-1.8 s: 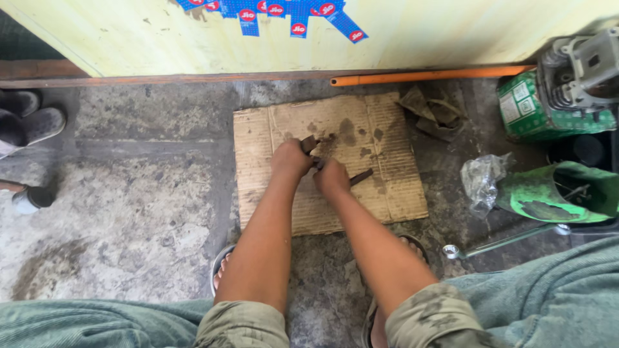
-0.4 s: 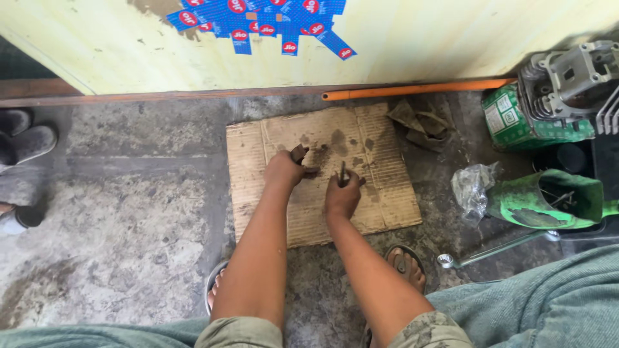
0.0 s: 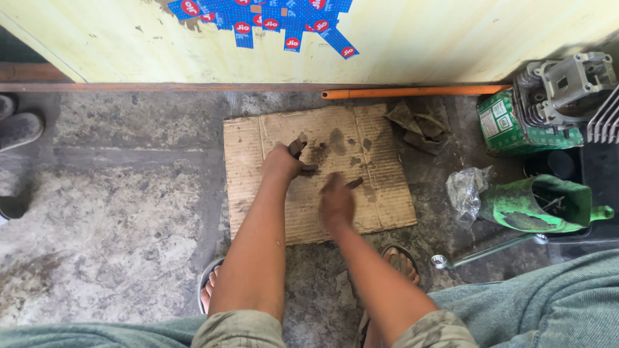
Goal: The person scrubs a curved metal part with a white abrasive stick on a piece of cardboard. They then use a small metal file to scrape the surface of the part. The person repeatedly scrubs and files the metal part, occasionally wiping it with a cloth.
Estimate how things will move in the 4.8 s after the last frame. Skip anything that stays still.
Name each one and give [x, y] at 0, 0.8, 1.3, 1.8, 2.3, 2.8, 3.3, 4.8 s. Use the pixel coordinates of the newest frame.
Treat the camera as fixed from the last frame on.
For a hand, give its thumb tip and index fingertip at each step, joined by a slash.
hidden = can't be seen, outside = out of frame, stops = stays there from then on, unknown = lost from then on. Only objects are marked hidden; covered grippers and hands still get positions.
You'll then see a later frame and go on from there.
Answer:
curved dark metal part: [299, 155] [301, 155] [304, 162] [304, 170] [306, 168] [309, 166] [302, 166] [307, 165]
small metal file: hidden hidden hidden [307, 238] [350, 193] [320, 178] [316, 180] [321, 177]
stained cardboard sheet: [318, 174] [319, 170] [322, 177] [329, 197] stops
left hand: [302, 165]/[287, 154] [309, 170]/[286, 154] [314, 177]/[293, 162] [306, 177]/[299, 178] [320, 179]/[302, 173] [312, 175]/[300, 169] [312, 173]/[299, 168] [318, 176]/[301, 167]
right hand: [330, 186]/[329, 182] [314, 236]/[307, 225] [304, 246]/[302, 230] [312, 248]/[318, 234] [345, 194]/[350, 191] [316, 184]/[316, 182] [309, 186]/[312, 182] [313, 181]/[313, 180]

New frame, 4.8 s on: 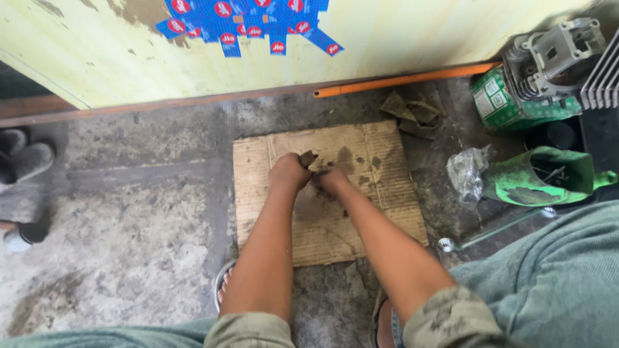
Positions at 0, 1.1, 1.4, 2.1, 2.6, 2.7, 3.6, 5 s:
curved dark metal part: [307, 162] [329, 159] [329, 156] [312, 160] [304, 179] stops
small metal file: [323, 173] [373, 149] [372, 151] [376, 154] [360, 164] [357, 166] [328, 183] [326, 183]
left hand: [318, 172]/[301, 165] [322, 164]/[320, 159] [326, 162]/[319, 159] [316, 168]/[305, 162] [308, 181]/[302, 184] [307, 183]/[301, 184] [309, 192]/[304, 180] [309, 191]/[305, 181]
right hand: [315, 178]/[316, 177] [364, 150]/[365, 149] [366, 153]/[365, 150] [369, 157]/[369, 156] [360, 159]/[359, 159] [342, 168]/[341, 165] [318, 186]/[321, 180] [317, 190]/[321, 185]

